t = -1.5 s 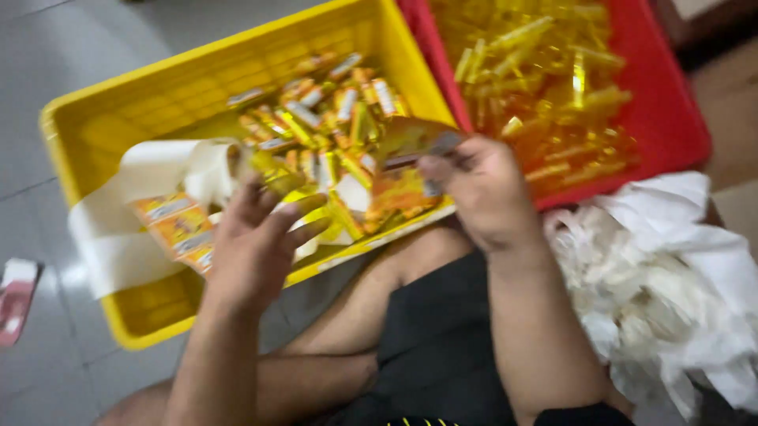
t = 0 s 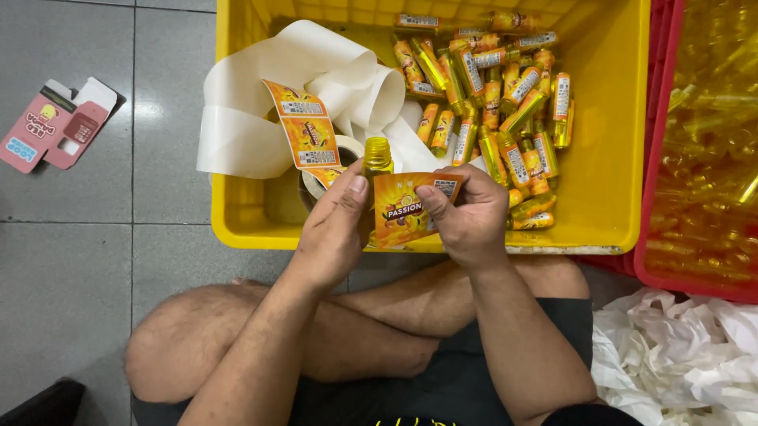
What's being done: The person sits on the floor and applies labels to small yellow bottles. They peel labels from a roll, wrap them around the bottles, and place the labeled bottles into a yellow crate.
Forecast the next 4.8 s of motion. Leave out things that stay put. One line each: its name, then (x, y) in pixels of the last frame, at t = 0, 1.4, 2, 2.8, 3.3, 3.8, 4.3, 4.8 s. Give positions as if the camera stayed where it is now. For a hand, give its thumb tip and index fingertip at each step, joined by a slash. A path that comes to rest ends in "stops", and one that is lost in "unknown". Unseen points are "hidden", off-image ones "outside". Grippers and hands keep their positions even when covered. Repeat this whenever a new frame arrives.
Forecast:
small yellow bottle: (378, 183) (373, 182) (374, 185) (380, 192) (384, 200) (384, 203) (377, 202) (386, 207)
orange Passion label: (412, 208) (406, 215) (406, 213) (408, 214) (410, 222) stops
left hand: (360, 186)/(382, 150) (356, 184)/(382, 148) (352, 186)/(377, 148) (358, 193)/(390, 155) (415, 260)/(408, 180) (374, 192)/(408, 186) (367, 180)/(394, 191) (401, 237)/(406, 178)
right hand: (424, 188)/(431, 193) (422, 196)/(429, 203) (420, 196)/(429, 198) (422, 195)/(429, 200) (453, 177)/(435, 212) (448, 180)/(439, 212) (444, 180)/(436, 220) (439, 190)/(436, 211)

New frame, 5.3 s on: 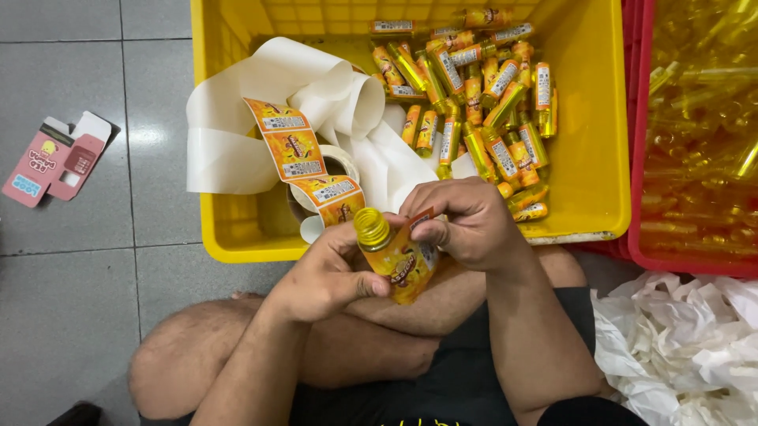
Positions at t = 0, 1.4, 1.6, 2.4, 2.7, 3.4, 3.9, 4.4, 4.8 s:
small yellow bottle: (386, 251) (380, 232) (358, 215) hidden hidden hidden hidden hidden hidden
orange Passion label: (403, 260) (394, 238) (376, 208) hidden hidden hidden hidden hidden hidden
orange Passion label: (276, 115) (276, 115) (276, 115) (276, 115) (346, 149) (349, 160) (362, 177) (362, 205) (449, 185)
orange Passion label: (294, 155) (294, 155) (294, 155) (294, 155) (370, 201) hidden hidden (278, 151) (278, 151)
label roll with trailing backing strip: (323, 183) (323, 183) (323, 183) (328, 192) (331, 191) (335, 203) (336, 210) (324, 168) (324, 168)
left hand: (389, 296)/(405, 225) (389, 258)/(385, 209) (361, 227)/(342, 208) (325, 201)/(291, 178) (369, 239)/(342, 192) (342, 207)/(368, 203) (333, 219)/(356, 206) (286, 180)/(314, 163) (429, 203)/(404, 147)
right hand: (409, 232)/(416, 238) (398, 235)/(408, 204) (397, 247)/(388, 202) (404, 167)/(429, 130) (374, 184)/(384, 139) (363, 199)/(365, 175) (393, 193)/(386, 188) (388, 222)/(400, 198) (489, 230)/(479, 163)

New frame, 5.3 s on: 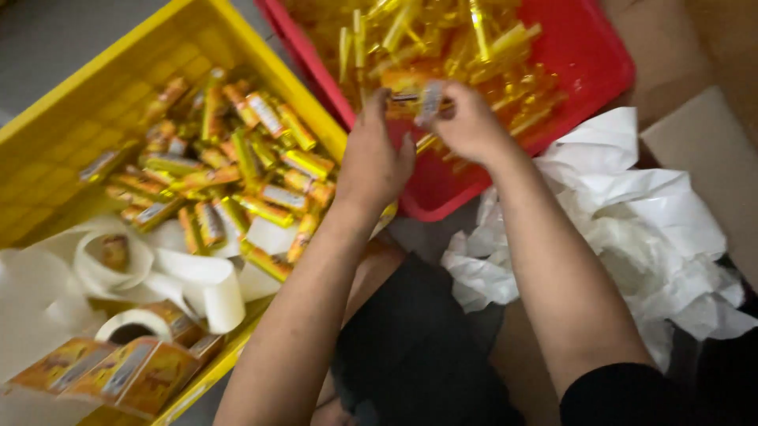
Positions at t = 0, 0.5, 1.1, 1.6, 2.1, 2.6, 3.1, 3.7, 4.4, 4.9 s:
small yellow bottle: hidden hidden (303, 180) (9, 389) (93, 383) (65, 396) outside outside (62, 425) (61, 422)
orange Passion label: (415, 98) (386, 105) (335, 117) (56, 404) (83, 416) (75, 423) outside outside outside outside
left hand: (408, 138)/(387, 89) (405, 123)/(400, 111) (313, 205)/(305, 188) (25, 414)/(29, 378) (47, 422)/(69, 370) outside/(56, 373) outside/(19, 382) outside/(24, 378) outside/(87, 393) outside/(64, 387)
right hand: (427, 122)/(425, 97) (423, 131)/(407, 117) (338, 225)/(378, 117) (60, 393)/(77, 381) (105, 366)/(128, 368) (109, 368)/(121, 364) (105, 373)/(114, 370) (97, 379)/(116, 378) (77, 388)/(127, 410) (76, 380)/(122, 408)

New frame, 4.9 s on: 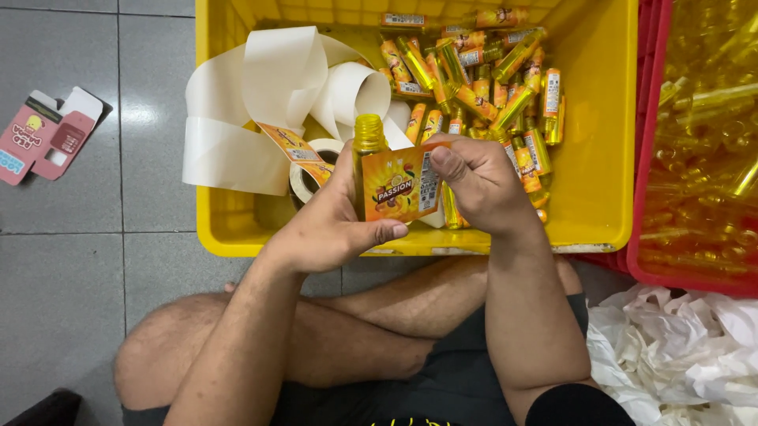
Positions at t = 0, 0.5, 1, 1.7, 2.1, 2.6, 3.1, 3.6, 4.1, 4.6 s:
small yellow bottle: (372, 163) (368, 175) (371, 167) (368, 177) (381, 186) (384, 187) (381, 185) (368, 184) (367, 142) (493, 69)
orange Passion label: (400, 183) (395, 192) (402, 186) (393, 190) (397, 195) (393, 197) (389, 195) (377, 197) (379, 148) (491, 70)
orange Passion label: (288, 142) (288, 142) (288, 142) (288, 142) (288, 142) (288, 142) (288, 142) (288, 142) (288, 142) (360, 155)
label roll with trailing backing strip: (319, 173) (319, 173) (319, 173) (319, 173) (319, 173) (319, 173) (319, 173) (319, 173) (319, 173) (351, 178)
left hand: (403, 229)/(393, 141) (325, 152)/(379, 160) (398, 224)/(392, 133) (380, 209)/(395, 153) (395, 227)/(397, 169) (394, 218)/(400, 151) (381, 205)/(397, 167) (388, 210)/(393, 167) (360, 168)/(339, 126) (344, 201)/(331, 150)
right hand: (440, 145)/(425, 193) (430, 154)/(445, 201) (438, 148)/(442, 194) (430, 159)/(432, 179) (426, 158)/(428, 174) (418, 158)/(418, 173) (405, 167)/(408, 179) (384, 197)/(397, 169) (389, 180)/(399, 148) (391, 141)/(402, 122)

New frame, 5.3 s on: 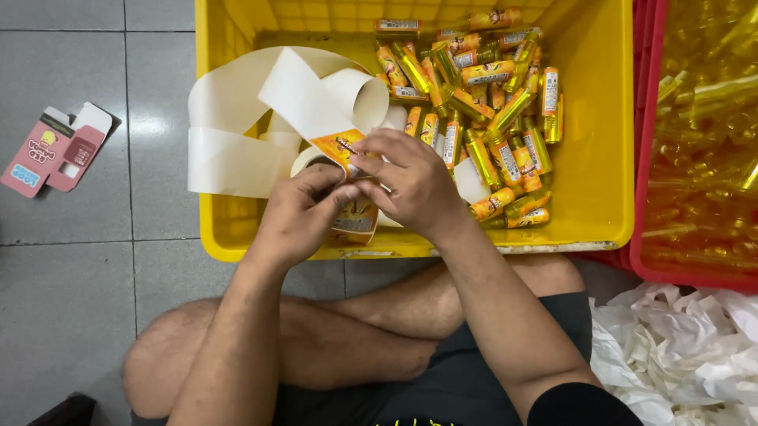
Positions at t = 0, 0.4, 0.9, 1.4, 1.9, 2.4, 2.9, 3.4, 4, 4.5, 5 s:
small yellow bottle: hidden hidden hidden hidden hidden hidden hidden hidden hidden (679, 193) (358, 178)
orange Passion label: (342, 148) (349, 179) (349, 183) (348, 185) (396, 153) (460, 190) outside (755, 144) (694, 164) outside (556, 164)
label roll with trailing backing strip: (335, 193) (346, 206) (345, 206) (342, 204) (331, 195) (301, 205) stops
left hand: (361, 195)/(356, 187) (346, 208)/(347, 195) (343, 216)/(349, 210) (350, 225)/(337, 229) (325, 232)/(331, 213) (382, 190)/(364, 142) (723, 196)/(731, 135) (703, 195)/(728, 174) (694, 209)/(706, 190) (693, 203)/(687, 161) (376, 179)/(314, 105)
right hand: (352, 183)/(349, 159) (354, 183)/(347, 162) (362, 191)/(358, 179) (356, 204)/(352, 182) (420, 143)/(408, 151) (433, 225)/(454, 169) (732, 189)/(711, 206) (697, 227)/(723, 153) (684, 227)/(678, 171) (652, 205)/(754, 140) (491, 150)/(488, 152)

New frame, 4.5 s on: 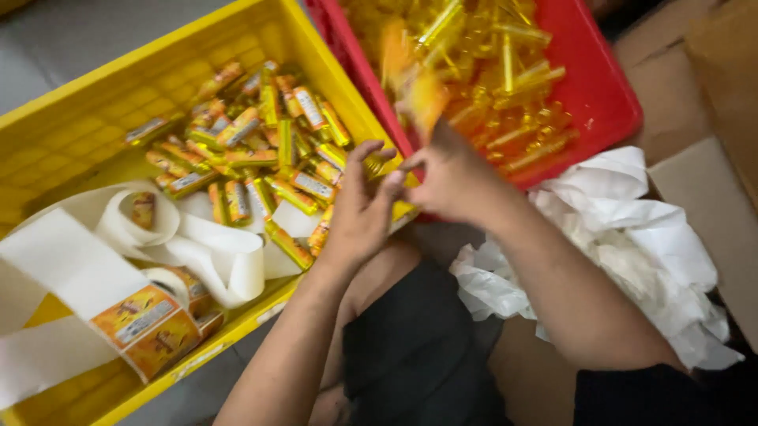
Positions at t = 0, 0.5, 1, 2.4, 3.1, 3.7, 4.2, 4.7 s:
small yellow bottle: (385, 172) (80, 351) (77, 344) (89, 353) (91, 353) (52, 377) (68, 365) (80, 364)
orange Passion label: (424, 101) (129, 272) (138, 334) (140, 346) (129, 353) (105, 363) (113, 353) (119, 358)
left hand: (393, 175)/(377, 143) (84, 348)/outside (55, 366)/(70, 315) (53, 371)/(89, 313) (56, 376)/(100, 315) (20, 403)/(66, 330) (137, 396)/(74, 324) (15, 385)/(78, 339)
right hand: (374, 192)/(399, 105) (139, 273)/(144, 272) (135, 310)/(162, 331) (146, 314)/(166, 331) (122, 328)/(148, 347) (133, 334)/(136, 325) (116, 313)/(157, 326) (128, 324)/(160, 336)

